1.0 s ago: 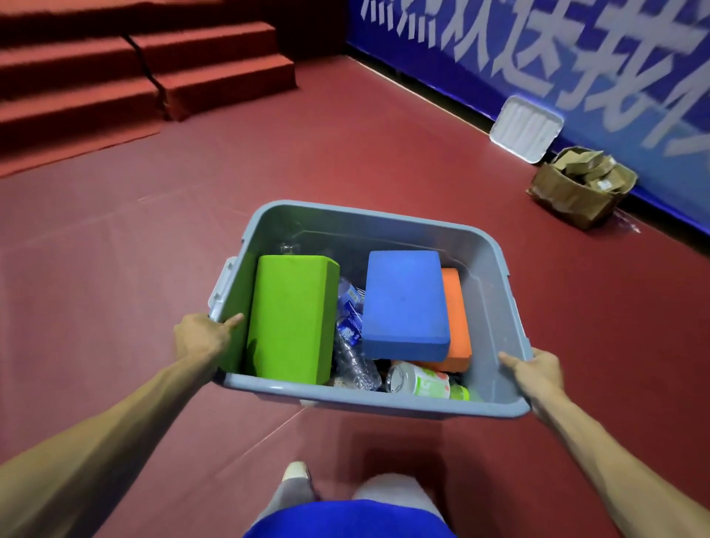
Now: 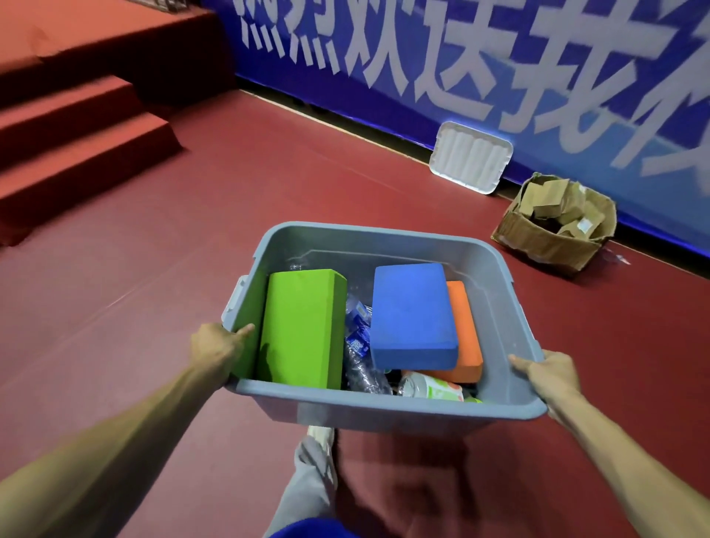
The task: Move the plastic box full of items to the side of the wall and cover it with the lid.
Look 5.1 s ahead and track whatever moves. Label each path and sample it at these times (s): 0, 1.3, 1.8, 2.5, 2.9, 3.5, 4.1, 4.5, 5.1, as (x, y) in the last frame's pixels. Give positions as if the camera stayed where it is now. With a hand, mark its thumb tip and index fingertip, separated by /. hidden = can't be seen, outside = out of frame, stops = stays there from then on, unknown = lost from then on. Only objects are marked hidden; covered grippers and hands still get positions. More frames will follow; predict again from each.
grey-blue plastic box filled with foam blocks and bottles: (383, 325) (436, 173) (451, 177) (450, 200) (443, 211) (432, 219) stops
left hand: (252, 326)/(231, 348) (386, 95)/(375, 103) unknown
right hand: (506, 359)/(513, 358) (492, 128)/(495, 134) (501, 127)/(504, 136) (484, 171)/(487, 177) (476, 184)/(477, 190) (484, 133)/(487, 132) (479, 139)/(481, 142) (476, 146)/(477, 148) (464, 147)/(466, 147)

